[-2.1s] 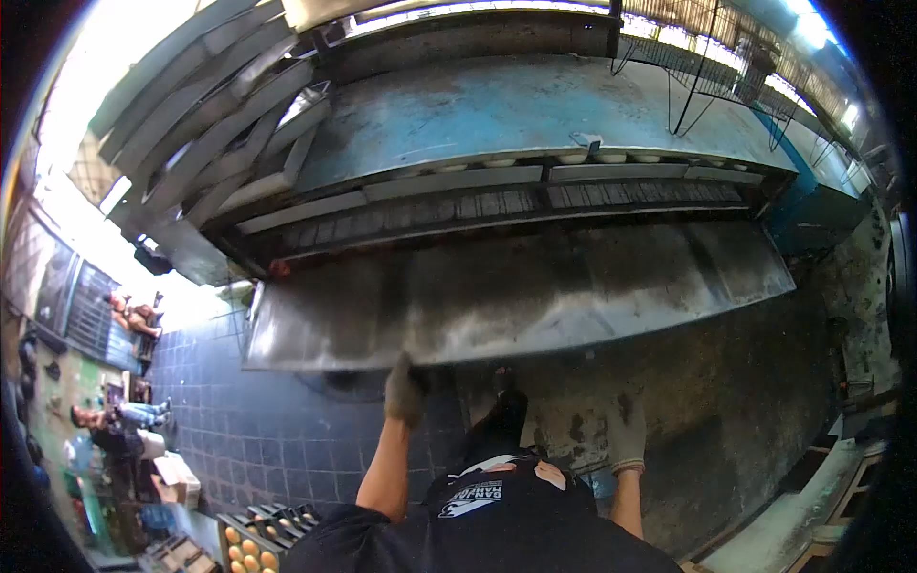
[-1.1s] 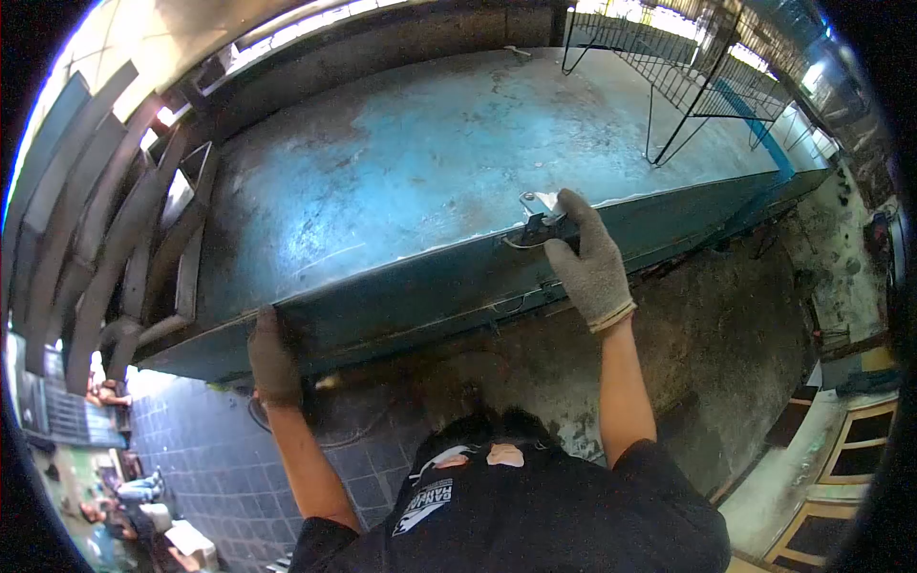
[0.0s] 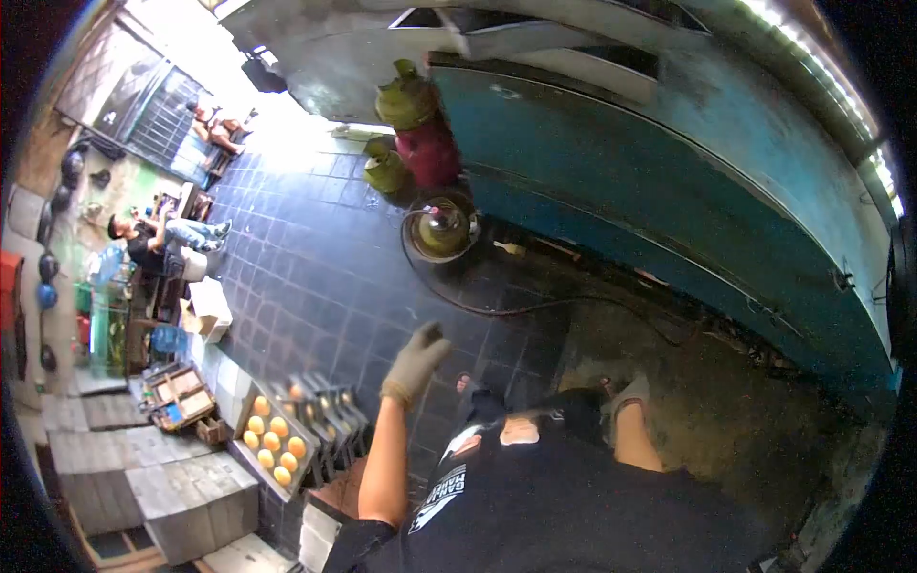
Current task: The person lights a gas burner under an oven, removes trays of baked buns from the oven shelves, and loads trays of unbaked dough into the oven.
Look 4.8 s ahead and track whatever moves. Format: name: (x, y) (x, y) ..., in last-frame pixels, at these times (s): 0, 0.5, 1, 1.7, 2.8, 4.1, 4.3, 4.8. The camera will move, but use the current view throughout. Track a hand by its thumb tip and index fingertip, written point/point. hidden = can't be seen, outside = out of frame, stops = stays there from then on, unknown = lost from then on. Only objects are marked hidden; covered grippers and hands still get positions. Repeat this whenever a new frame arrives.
left hand: (445, 342)/(435, 325) (396, 233)/(387, 223) (432, 217)/(428, 204) (441, 215)/(439, 206) stops
right hand: (645, 372)/(636, 378) (466, 261)/(474, 257) (444, 252)/(447, 246) (447, 269)/(447, 265) stops

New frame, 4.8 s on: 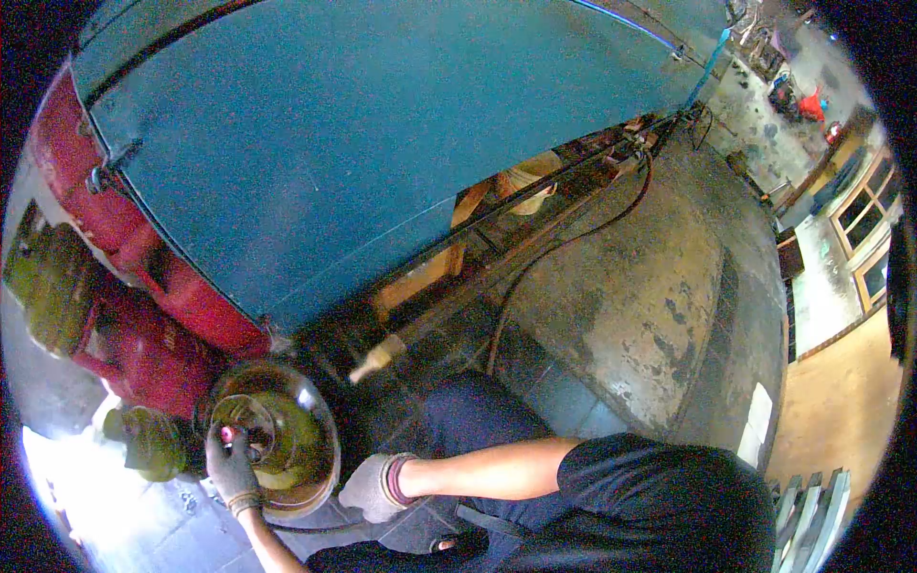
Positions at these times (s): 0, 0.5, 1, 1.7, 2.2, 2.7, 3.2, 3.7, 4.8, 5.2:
left hand: (236, 436)/(217, 425) (236, 438)/(215, 425) (242, 434)/(216, 417) (240, 436)/(216, 418) (241, 438)/(217, 422) (239, 435)/(217, 424) (238, 434)/(217, 422) (237, 436)/(217, 424) outside (790, 485)/(791, 509)
right hand: (373, 514)/(364, 504) (375, 515)/(365, 505) (371, 512)/(367, 504) (378, 515)/(370, 506) (378, 515)/(369, 508) (379, 515)/(372, 507) (377, 513)/(368, 505) (379, 514)/(370, 507) (727, 193)/(701, 233) (703, 84)/(694, 82)

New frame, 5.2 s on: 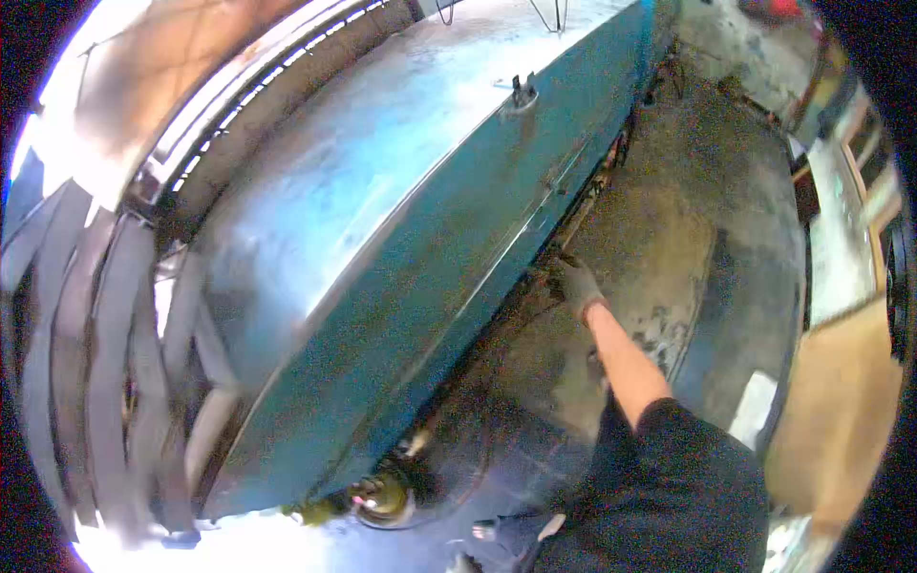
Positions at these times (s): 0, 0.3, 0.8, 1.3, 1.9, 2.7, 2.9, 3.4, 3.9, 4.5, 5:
lower blue oven door: (516, 258) (527, 243) (537, 231) (550, 287) (567, 260) stops
metal tray of nine buns: hidden hidden hidden hidden (480, 300) (518, 328) (481, 316) hidden hidden (455, 315) hidden
metal tray of nine buns: hidden hidden hidden hidden hidden hidden hidden hidden (445, 459) (569, 391) (595, 328)
left hand: (460, 551)/(472, 559) (550, 462)/(556, 470) (578, 438)/(587, 441) (561, 353)/(545, 360) (527, 339)/(514, 339) (478, 378)/(468, 375) (435, 378)/(425, 377) (407, 409)/(397, 407) (520, 480)/(520, 479) (542, 473)/(540, 472) (461, 399)/(446, 399)
right hand: (549, 268)/(543, 263) (538, 200)/(533, 202) (543, 190)/(544, 188) (576, 256)/(573, 249) (612, 261)/(602, 255) (611, 340)/(609, 340) (572, 346)/(568, 340) (489, 290)/(492, 282) (564, 361)/(568, 366) (657, 382)/(649, 377) (673, 338)/(664, 341)

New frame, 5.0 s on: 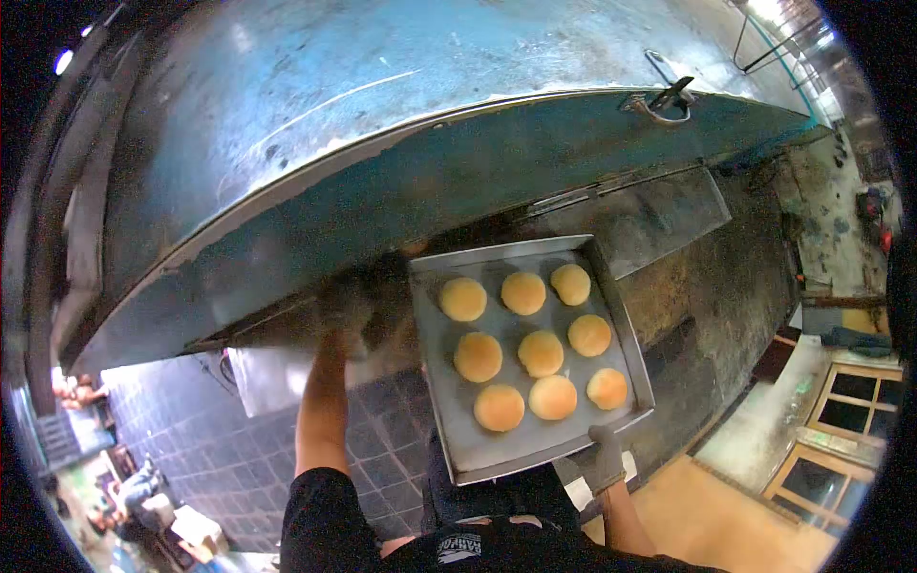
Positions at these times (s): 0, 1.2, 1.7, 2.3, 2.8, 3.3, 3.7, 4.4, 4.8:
metal tray of nine buns: hidden (288, 338) (276, 320) hidden hidden hidden hidden hidden hidden
metal tray of nine buns: (533, 355) (460, 277) (453, 262) hidden hidden hidden hidden hidden hidden
metal tray of nine buns: hidden hidden hidden hidden hidden (627, 244) (670, 280) (743, 288) (744, 275)
left hand: (363, 330)/(348, 319) (361, 414)/(358, 412) (352, 385)/(348, 382) (348, 309)/(343, 300) (550, 343)/(538, 337) (639, 309)/(638, 303) (631, 357)/(627, 357) (661, 220)/(655, 218) (700, 251)/(694, 250)
right hand: (594, 426)/(583, 418) (507, 334)/(499, 323) (488, 314)/(485, 305) (484, 254)/(477, 239) (602, 197)/(598, 188) (675, 300)/(662, 293) (710, 233)/(699, 219) (776, 331)/(772, 331) (774, 322)/(772, 323)

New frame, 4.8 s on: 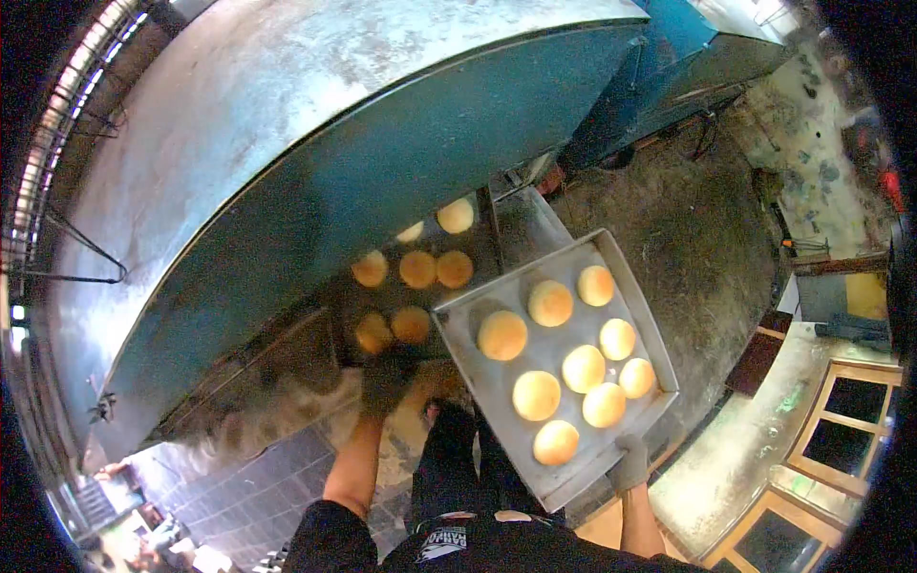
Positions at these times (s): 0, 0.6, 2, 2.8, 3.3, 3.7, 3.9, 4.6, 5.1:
lower blue oven door: (301, 372) (301, 372) (301, 372) (228, 364) (254, 361) stops
metal tray of nine buns: (567, 365) (464, 278) hidden hidden hidden hidden hidden hidden hidden
metal tray of nine buns: (415, 272) (330, 340) hidden hidden hidden hidden hidden hidden hidden
left hand: (418, 374)/(415, 369) (357, 417)/(348, 403) (297, 362)/(287, 351) (179, 416)/(178, 401) (259, 444)/(257, 433) (343, 534)/(356, 534) (388, 539)/(391, 535) outside/(393, 570) outside
right hand: (623, 439)/(618, 441) (524, 327)/(512, 326) (416, 277)/(414, 266) (210, 401)/(204, 388) (291, 395)/(294, 380) (406, 415)/(413, 399) (438, 445)/(442, 428) (530, 533)/(541, 512) outside/(571, 561)

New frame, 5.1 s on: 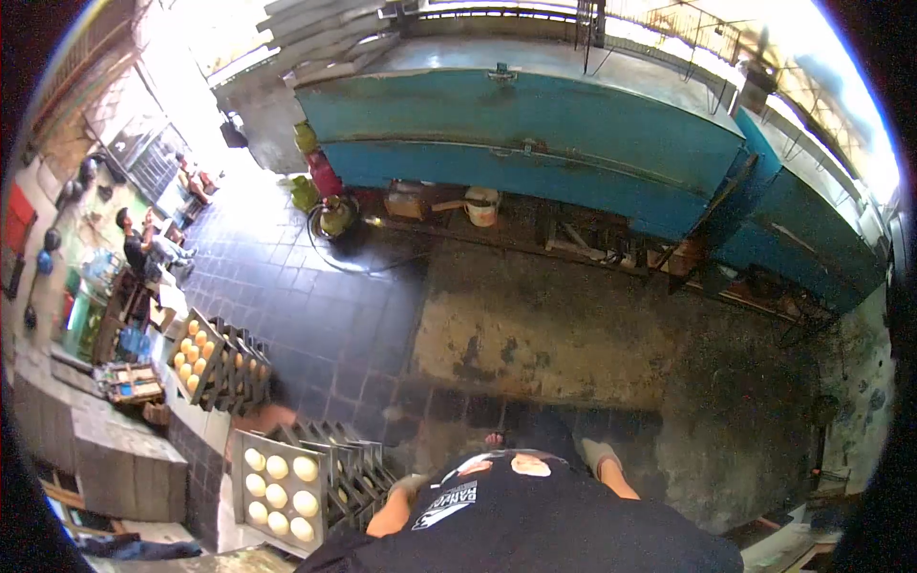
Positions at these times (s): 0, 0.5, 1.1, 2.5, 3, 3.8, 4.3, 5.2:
left hand: (433, 478)/(425, 482) (436, 510)/(435, 515) (411, 551)/(409, 553) (316, 496)/(317, 489) (325, 480)/(326, 472) (320, 495)/(323, 489) (317, 495)/(312, 480) (327, 487)/(332, 485)
right hand: (578, 449)/(585, 448) (570, 489)/(580, 480) outside/(570, 566) (474, 549)/(485, 549) (472, 541)/(486, 540) (455, 534)/(470, 541) (453, 539)/(464, 545) (444, 536)/(463, 539)

